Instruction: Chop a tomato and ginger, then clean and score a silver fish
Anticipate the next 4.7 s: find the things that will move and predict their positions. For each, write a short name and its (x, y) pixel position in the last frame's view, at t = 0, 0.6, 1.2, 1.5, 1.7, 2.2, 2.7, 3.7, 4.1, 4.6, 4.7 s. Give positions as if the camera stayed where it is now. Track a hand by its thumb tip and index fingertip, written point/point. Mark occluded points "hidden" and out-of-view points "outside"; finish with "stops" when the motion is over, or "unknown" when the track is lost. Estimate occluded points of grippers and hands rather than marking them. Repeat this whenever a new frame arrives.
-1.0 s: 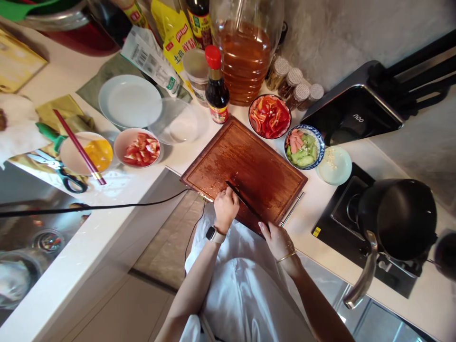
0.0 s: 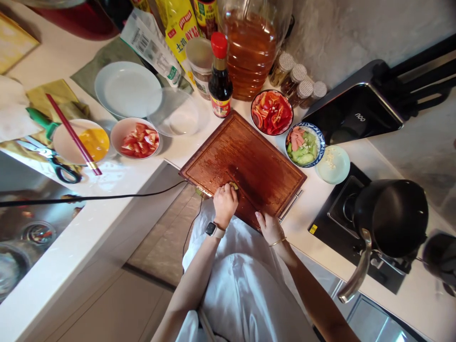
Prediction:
black kitchen knife: (249, 199) (247, 202) (239, 191) (245, 191) (244, 194) (243, 196) (240, 186) (239, 187) (238, 182) (241, 190) (241, 190)
right hand: (257, 212)/(256, 216) (259, 219)/(259, 221) (249, 209)/(251, 211) (256, 208)/(252, 212) (256, 214)/(255, 219) (255, 214)/(256, 220) (250, 204)/(248, 209) (248, 206)/(248, 211) (248, 200)/(245, 207) (251, 209)/(249, 213) (250, 210)/(250, 213)

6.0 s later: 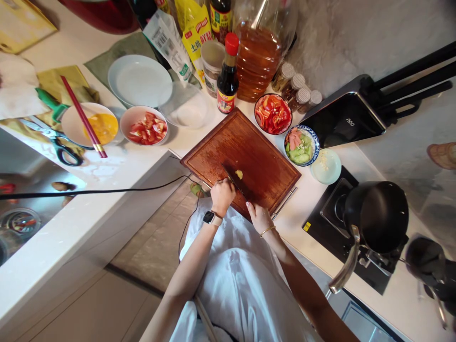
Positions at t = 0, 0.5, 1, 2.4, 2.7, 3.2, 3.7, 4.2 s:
black kitchen knife: (239, 186) (239, 180) (246, 192) (233, 190) (226, 184) (237, 171) (249, 178) (256, 180)
left hand: (230, 183)/(228, 185) (226, 180)/(225, 183) (239, 182)/(234, 176) (207, 174)/(189, 169) (185, 171)/(184, 180) (89, 174)/(66, 169) (233, 179)/(235, 174) (231, 180)/(231, 179)
right hand: (247, 203)/(246, 207) (246, 197)/(245, 202) (244, 202)/(252, 200) (241, 208)/(250, 203) (235, 203)/(245, 196) (247, 191)/(247, 199) (258, 194)/(257, 204) (265, 197)/(261, 207)

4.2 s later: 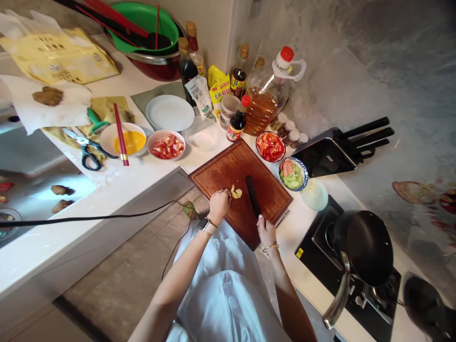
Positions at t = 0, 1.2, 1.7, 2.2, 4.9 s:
black kitchen knife: (254, 199) (256, 202) (256, 201) (255, 200) (252, 187)
peeled yellow ginger: (236, 193) (240, 193) (233, 190) (237, 184) (233, 183)
left hand: (231, 197)/(231, 196) (240, 195)/(241, 189) (234, 193)/(233, 186) (236, 190)/(238, 189) (222, 183)/(226, 182)
right hand: (261, 215)/(257, 226) (262, 216)/(259, 228) (263, 215)/(259, 227) (262, 215)/(259, 227) (254, 203)/(248, 214)

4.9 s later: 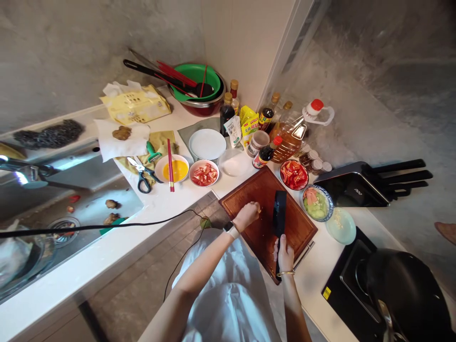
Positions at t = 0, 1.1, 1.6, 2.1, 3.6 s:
black kitchen knife: (279, 217) (312, 242) (326, 270) outside (74, 258)
wooden cutting board: (268, 220) (268, 221) (274, 246) (187, 307) (48, 254)
peeled yellow ginger: (259, 210) (207, 147) stops
left hand: (252, 212)/(256, 212) (237, 215)/(229, 218) (225, 227)/(229, 232) (95, 293)/(122, 283) (22, 220)/(42, 218)
right hand: (283, 235)/(275, 245) (303, 257)/(306, 262) (307, 283)/(309, 292) outside (42, 286)/(62, 296)

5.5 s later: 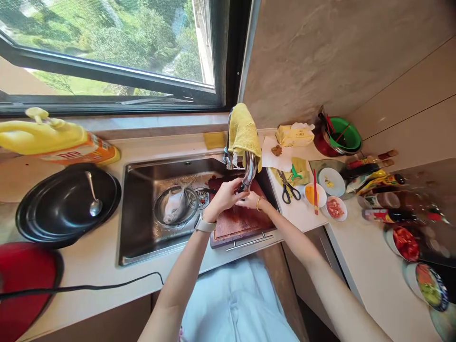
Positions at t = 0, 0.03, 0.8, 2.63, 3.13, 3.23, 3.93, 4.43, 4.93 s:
black kitchen knife: (227, 189) (226, 190) (251, 215) (252, 212) (263, 234) (266, 243) (355, 285) outside (429, 332)
wooden cutting board: (241, 214) (241, 214) (241, 214) (242, 210) (248, 230) (251, 233) (279, 281) outside (393, 307)
left hand: (249, 193)/(250, 186) (249, 193)/(250, 186) (246, 201)/(247, 198) unknown
right hand: (236, 204)/(241, 206) (240, 207)/(245, 209) (265, 227)/(267, 225) (257, 238)/(257, 238) (270, 264)/(270, 266) (274, 274)/(274, 275) outside outside outside

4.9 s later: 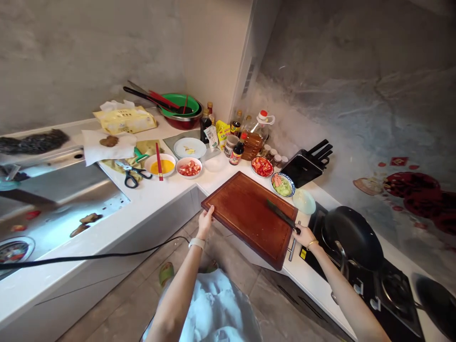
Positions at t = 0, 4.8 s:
right hand: (293, 230)/(292, 230) outside

